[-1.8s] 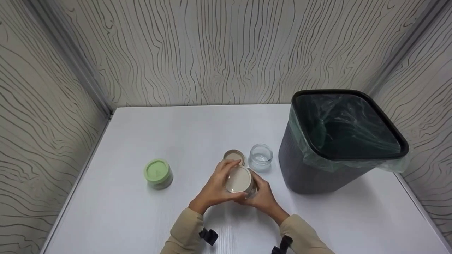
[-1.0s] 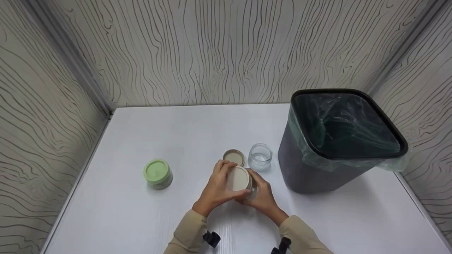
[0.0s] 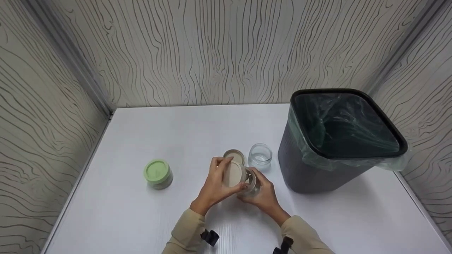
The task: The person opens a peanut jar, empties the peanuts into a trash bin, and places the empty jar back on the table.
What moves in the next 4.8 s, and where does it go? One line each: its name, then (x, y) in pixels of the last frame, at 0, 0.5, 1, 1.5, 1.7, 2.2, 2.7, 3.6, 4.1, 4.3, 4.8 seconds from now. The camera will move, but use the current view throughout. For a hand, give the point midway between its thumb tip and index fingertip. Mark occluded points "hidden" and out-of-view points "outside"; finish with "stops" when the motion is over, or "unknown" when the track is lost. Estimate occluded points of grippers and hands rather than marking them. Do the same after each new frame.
beige round jar lid: (234, 174) (229, 172) (224, 170) (222, 169) (220, 169) (216, 168) (211, 165) (209, 161) stops
left hand: (245, 176) (240, 174) (236, 173) (231, 173) (229, 173) (225, 172) (218, 169) (214, 167) (211, 166) stops

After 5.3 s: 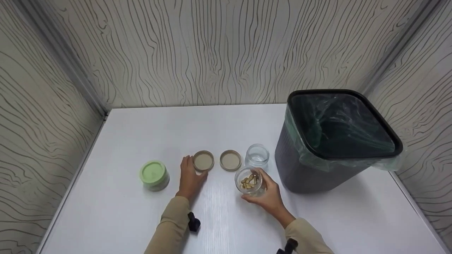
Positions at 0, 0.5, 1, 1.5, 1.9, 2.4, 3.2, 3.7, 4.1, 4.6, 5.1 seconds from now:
clear jar: (249, 181) (253, 178) (255, 175) (258, 173) (261, 171) (266, 169) (274, 170) (285, 171) (296, 167) (315, 163) (339, 153)
left hand: (206, 169) (207, 169) (211, 168) (218, 166) (223, 166) (231, 167) (245, 168) (255, 167) (265, 163) (282, 162) (296, 158)
right hand: (255, 187) (257, 183) (259, 182) (262, 180) (265, 178) (269, 176) (277, 178) (288, 177) (300, 174) (320, 170) (339, 163)

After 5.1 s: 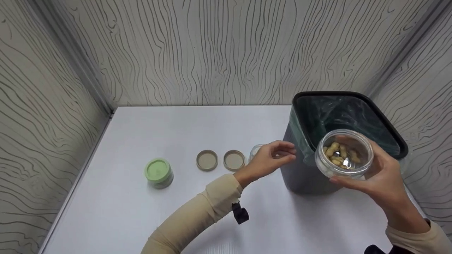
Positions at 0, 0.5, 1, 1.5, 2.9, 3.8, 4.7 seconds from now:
clear jar: (344, 155) (353, 150) (362, 142) (366, 138) (365, 128) stops
left hand: (299, 159) (308, 151) (314, 147) stops
right hand: (344, 164) (353, 161) (361, 151) (367, 147) (369, 135) (377, 135) (375, 129)

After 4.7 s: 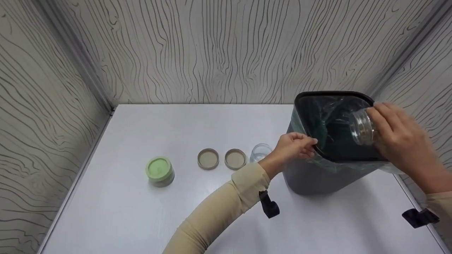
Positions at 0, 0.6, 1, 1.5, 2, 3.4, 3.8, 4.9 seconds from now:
clear jar: (367, 127) (369, 127) (365, 129) (364, 130) (365, 128) (364, 129) (356, 126) (350, 132)
right hand: (378, 129) (376, 129) (376, 125) (374, 128) (375, 128) (379, 128) (365, 131) (361, 132)

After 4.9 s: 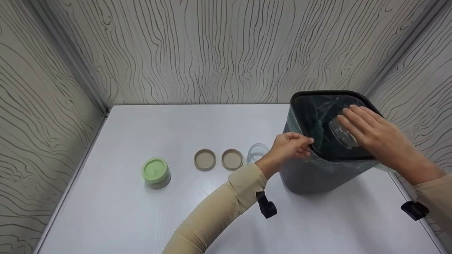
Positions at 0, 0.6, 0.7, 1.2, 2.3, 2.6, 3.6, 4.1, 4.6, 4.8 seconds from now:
clear jar: (346, 131) (351, 130) (351, 130) (355, 131) (359, 131) (358, 132) (358, 136) (353, 142) (342, 149) (336, 152)
left hand: (316, 148) (315, 148) (315, 148) (314, 147) (299, 147) (296, 152) (266, 161) (256, 163) (251, 167) (248, 169)
right hand: (356, 131) (361, 131) (362, 131) (369, 131) (370, 139) (366, 137) (361, 144) (355, 151) (343, 157) (337, 160)

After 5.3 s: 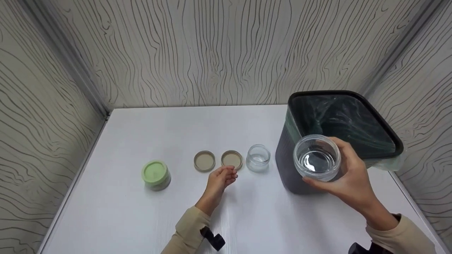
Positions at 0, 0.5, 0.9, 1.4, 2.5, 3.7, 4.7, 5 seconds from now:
clear jar: (317, 158) (307, 163) (299, 167) (286, 172) (269, 181) (266, 182) stops
left hand: (239, 175) (235, 176) (232, 178) (229, 177) (220, 176) (213, 182) (210, 185) (210, 185)
right hand: (319, 165) (309, 168) (301, 173) (288, 178) (273, 189) stops

